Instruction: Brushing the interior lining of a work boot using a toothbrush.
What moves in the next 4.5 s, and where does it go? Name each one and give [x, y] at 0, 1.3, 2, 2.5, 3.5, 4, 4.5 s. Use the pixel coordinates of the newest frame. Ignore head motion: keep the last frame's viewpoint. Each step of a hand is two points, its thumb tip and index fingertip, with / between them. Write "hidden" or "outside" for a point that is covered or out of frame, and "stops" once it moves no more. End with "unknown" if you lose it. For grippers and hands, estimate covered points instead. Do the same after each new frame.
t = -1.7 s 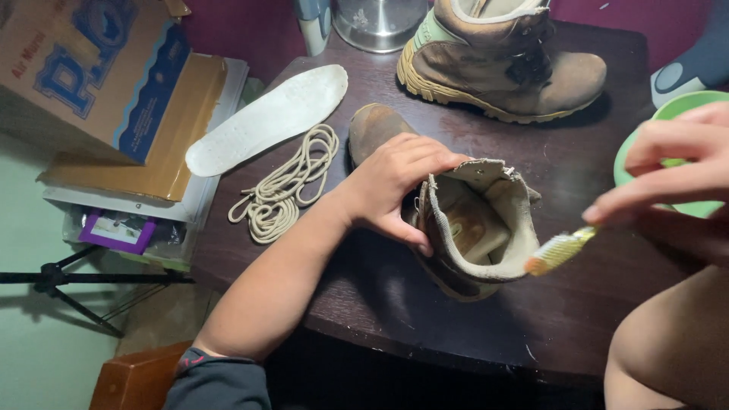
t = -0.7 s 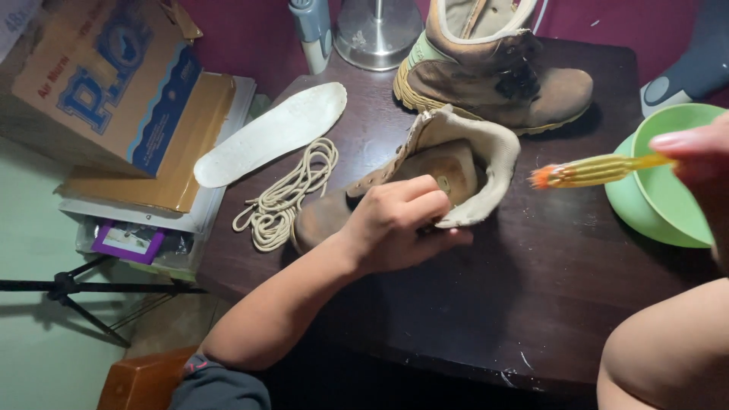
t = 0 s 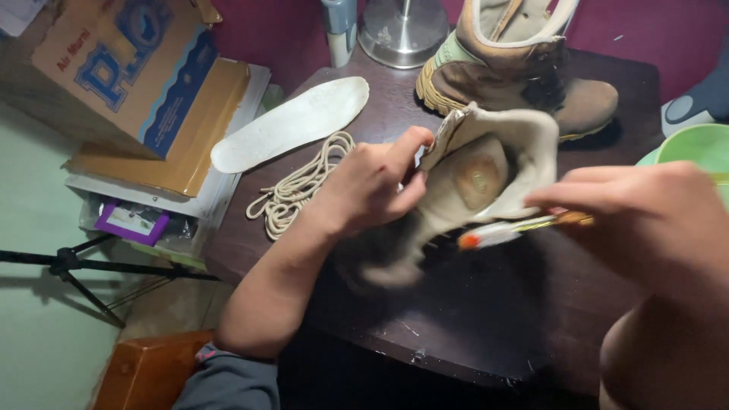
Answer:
brown unlaced work boot: [461, 199] [481, 217] [469, 208] [485, 222] [491, 236] [492, 236] [485, 231]
yellow toothbrush: [575, 216] [578, 231] [585, 149] [588, 159] [636, 195] [621, 227] [563, 227]
left hand: [420, 173]/[426, 146] [493, 237]/[488, 177] [444, 166]/[453, 203] [476, 209]/[495, 198] [478, 198]/[474, 230] [479, 195]/[479, 227] [475, 192]/[484, 216]
right hand: [548, 212]/[526, 198] [513, 208]/[581, 233] [588, 155]/[580, 131] [545, 209]/[580, 132] [635, 189]/[613, 184] [626, 226]/[626, 216] [522, 251]/[533, 243]

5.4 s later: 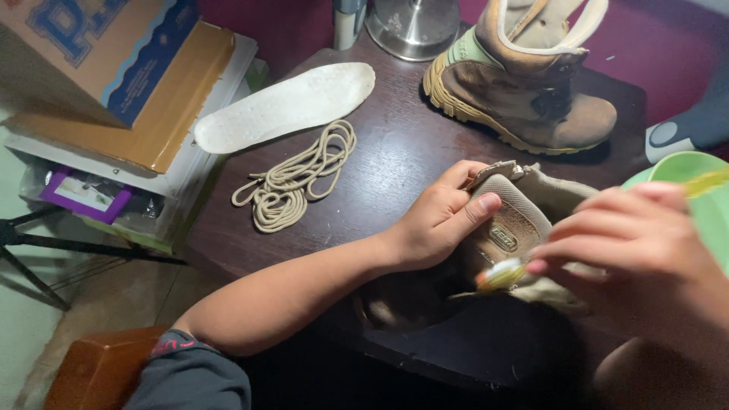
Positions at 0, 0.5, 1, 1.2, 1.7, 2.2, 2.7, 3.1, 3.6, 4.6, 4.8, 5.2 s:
yellow toothbrush: [592, 237] [588, 229] [648, 207] [583, 223] [594, 222] [597, 226] [592, 212] [622, 202] [606, 191] [620, 198] [639, 192] [615, 202]
left hand: [491, 200]/[489, 231] [484, 195]/[487, 231] [485, 195]/[488, 231] [482, 193]/[495, 221] [484, 196]/[493, 228] [489, 269]/[523, 192] [485, 262]/[513, 182] [486, 262]/[511, 186] [490, 260]/[512, 189] [490, 254]/[527, 173] [489, 253]/[526, 174] [490, 241]/[523, 179]
right hand: [525, 266]/[536, 263] [527, 251]/[538, 250] [638, 212]/[639, 203] [527, 252]/[535, 246] [563, 218]/[574, 215] [552, 254]/[556, 248] [542, 224]/[555, 222] [591, 205]/[597, 203] [576, 197]/[580, 198] [589, 196]/[597, 191] [611, 191]/[617, 189] [576, 192]/[587, 193]

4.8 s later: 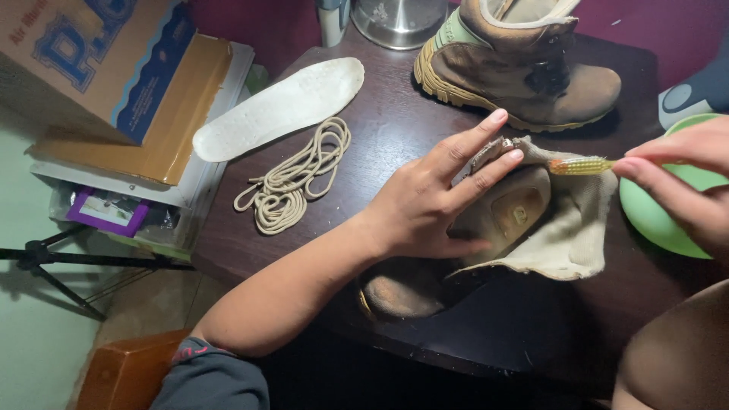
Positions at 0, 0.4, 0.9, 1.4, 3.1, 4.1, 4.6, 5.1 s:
yellow toothbrush: [644, 164] [617, 177] [602, 220] [603, 224] [660, 168] [573, 243] [572, 231] [635, 206]
left hand: [490, 240]/[517, 156] [489, 228]/[515, 161] [464, 199]/[504, 159] [460, 194]/[504, 174] [486, 204]/[493, 221] [475, 191]/[499, 198] [478, 192]/[502, 191] [482, 193]/[488, 209]
right hand: [613, 165]/[620, 163] [575, 170]/[587, 170] [533, 263]/[538, 184] [532, 218]/[550, 205] [678, 188]/[659, 163] [544, 268]/[509, 255] [534, 262]/[502, 255] [667, 222]/[629, 200]

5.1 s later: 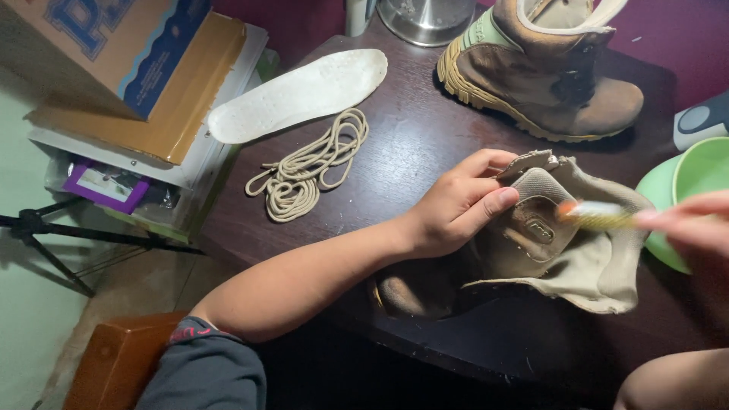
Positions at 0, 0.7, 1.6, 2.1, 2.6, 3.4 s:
brown unlaced work boot: [515, 241] [519, 237] [529, 237] [512, 249] [519, 257] [499, 261]
yellow toothbrush: [655, 221] [588, 253] [650, 208] [686, 182] [607, 192] [647, 171]
left hand: [510, 195]/[511, 212] [521, 211]/[511, 215] [525, 238]/[531, 215] [485, 203]/[489, 198] [486, 249]/[516, 162] [485, 252]/[516, 167]
right hand: [686, 239]/[649, 215] [579, 256]/[573, 251] unknown

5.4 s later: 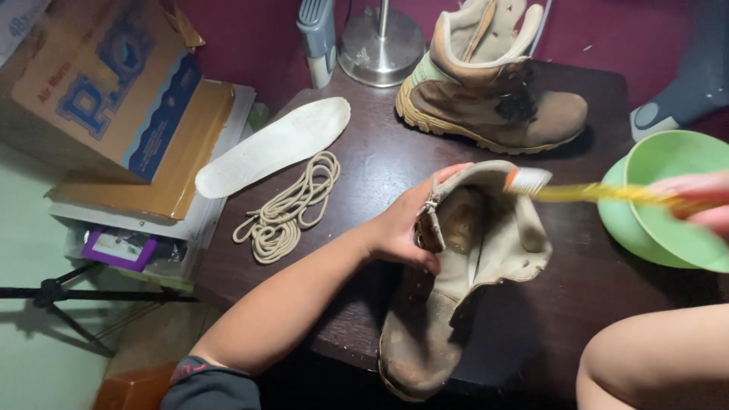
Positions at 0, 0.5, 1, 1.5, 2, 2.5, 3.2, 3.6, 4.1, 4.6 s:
brown unlaced work boot: [450, 276] [449, 276] [445, 272] [449, 273] [447, 272] [443, 275] [450, 288] [440, 268] [470, 272] [475, 270]
yellow toothbrush: [615, 192] [611, 171] [566, 198] [559, 200] [649, 176] [551, 202] [454, 363] [511, 350] [576, 302] [629, 263]
left hand: [438, 271]/[466, 164] [433, 271]/[463, 165] [425, 265]/[458, 163] [435, 276]/[467, 166] [441, 270]/[461, 156] [451, 259]/[441, 142] [431, 209]/[428, 163] [397, 197]/[395, 179] [443, 240]/[438, 174] [440, 232]/[435, 186]
right hand: [682, 194]/[670, 185] [633, 163]/[648, 149] [563, 203]/[562, 193] [559, 219]/[553, 211] [626, 203]/[620, 208] [469, 225]/[476, 201] [350, 384]/[381, 402] [400, 363]/[405, 371] unknown

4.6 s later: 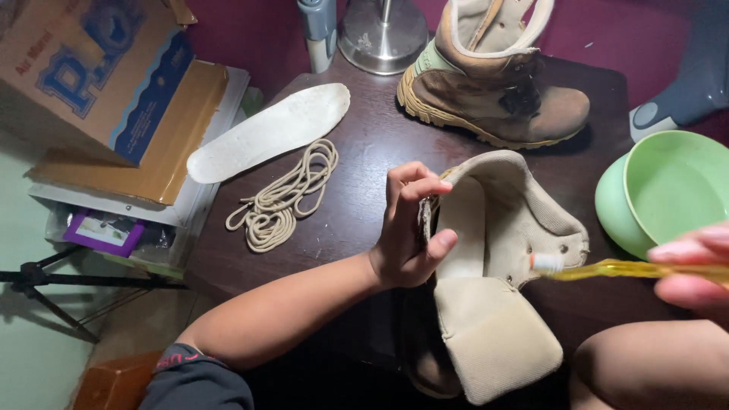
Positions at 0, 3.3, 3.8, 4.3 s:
yellow toothbrush: [632, 270] [574, 237] [509, 234] [605, 243]
left hand: [449, 234]/[445, 186] [444, 271]/[463, 158] [441, 271]/[461, 158] [447, 273]/[465, 158]
right hand: [720, 272]/[682, 239] [544, 235]/[577, 220] [499, 238]/[514, 218] [628, 231]/[630, 258]

